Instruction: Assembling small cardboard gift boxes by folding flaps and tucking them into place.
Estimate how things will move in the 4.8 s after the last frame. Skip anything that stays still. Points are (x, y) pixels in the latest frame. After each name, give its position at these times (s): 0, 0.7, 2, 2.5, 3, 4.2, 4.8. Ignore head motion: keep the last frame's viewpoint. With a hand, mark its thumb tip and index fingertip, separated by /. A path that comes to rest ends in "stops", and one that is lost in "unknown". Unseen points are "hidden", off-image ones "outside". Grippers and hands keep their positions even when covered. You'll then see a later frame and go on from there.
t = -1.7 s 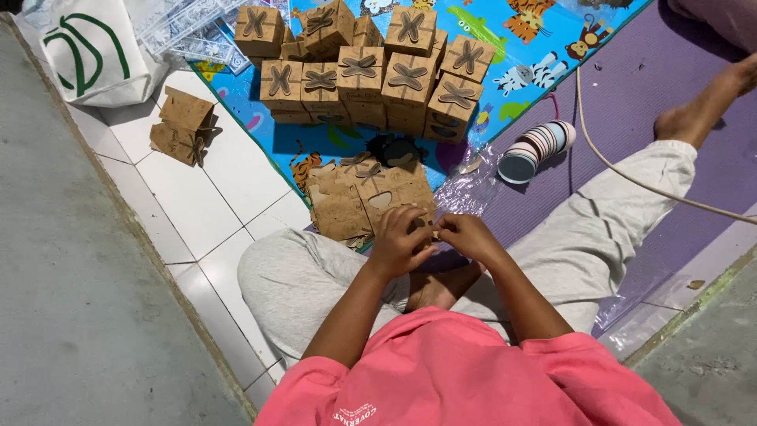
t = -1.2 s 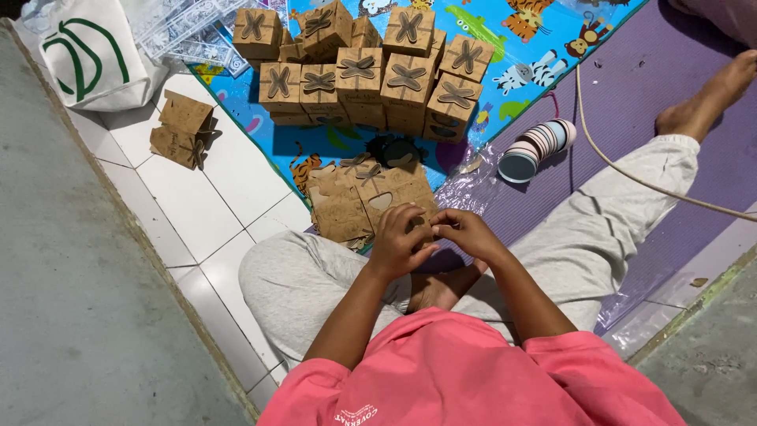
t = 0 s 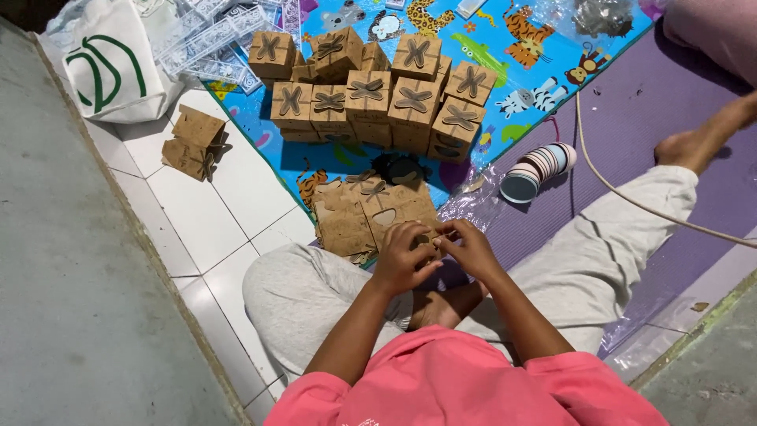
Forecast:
brown cardboard gift box: (427, 245) (426, 241) (420, 227) (428, 224) (425, 240) (431, 253) (431, 269)
left hand: (441, 260)/(431, 254) (439, 260)/(428, 251) (414, 243)/(411, 226) (437, 251)/(432, 228) (437, 265)/(428, 227) (410, 232)/(421, 212) (421, 239)/(438, 231)
right hand: (437, 241)/(436, 229) (433, 232)/(432, 213) (425, 256)/(434, 208) (430, 245)/(435, 210) (426, 266)/(428, 219) (444, 254)/(439, 245) (421, 244)/(419, 237)

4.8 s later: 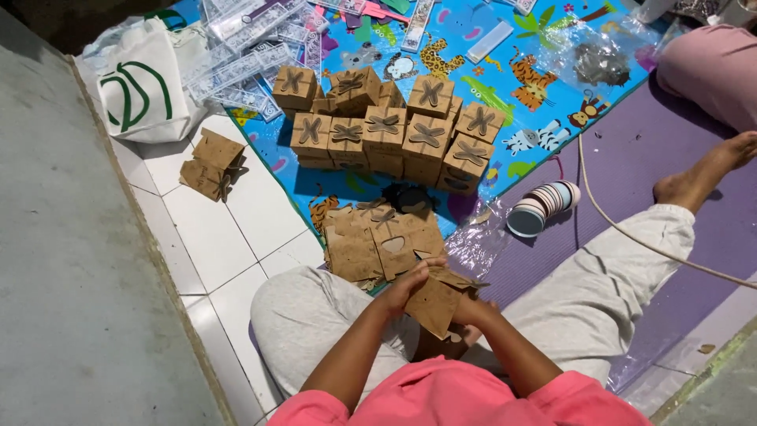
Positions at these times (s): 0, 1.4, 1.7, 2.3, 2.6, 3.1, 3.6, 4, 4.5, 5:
brown cardboard gift box: (439, 301) (436, 292) (420, 267) (424, 270) (425, 273) (411, 254) (411, 266) (412, 259) (416, 273) (432, 284)
small light blue cup: (524, 221) (524, 221) (524, 221) (533, 219) (539, 218) (539, 223) (436, 250) (413, 255) (432, 264) (432, 266)
left hand: (430, 270)/(446, 263) (423, 256)/(430, 247) (398, 242)/(404, 235) (406, 245)/(408, 242) (408, 244)/(409, 240) (375, 241)/(387, 234) (379, 242)/(401, 229) (373, 248)/(405, 237) (384, 250)/(409, 231) (404, 255)/(424, 238)
right hand: (429, 275)/(427, 268) (437, 283)/(429, 273) (482, 244)/(478, 233) (516, 233)/(515, 227) (517, 233)/(525, 219) (541, 232)/(549, 216) (456, 257)/(452, 240) (470, 254)/(465, 228) (453, 267)/(445, 245) (452, 273)/(453, 271)

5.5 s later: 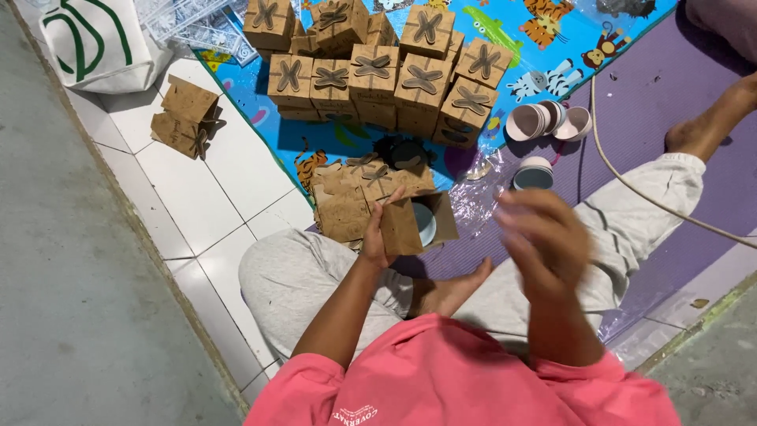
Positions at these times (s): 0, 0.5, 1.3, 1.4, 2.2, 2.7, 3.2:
brown cardboard gift box: (412, 225) (410, 222) (391, 199) (390, 194) (426, 206) (430, 214) (412, 199)
small light blue cup: (423, 224) (422, 221) (397, 197) (393, 191) (424, 202) (427, 208) (411, 194)
left hand: (375, 202)/(402, 187) (372, 200)/(398, 184) (347, 199)/(381, 186) (341, 196)/(374, 182) (414, 216)/(401, 180) (421, 228)/(416, 192) (407, 211)/(393, 175)
right hand: (513, 245)/(503, 228) (690, 121)/(724, 106) (554, 250)/(533, 239) (434, 224)/(448, 177) (424, 235)/(450, 179) (433, 233)/(440, 192) (433, 229)/(463, 168)

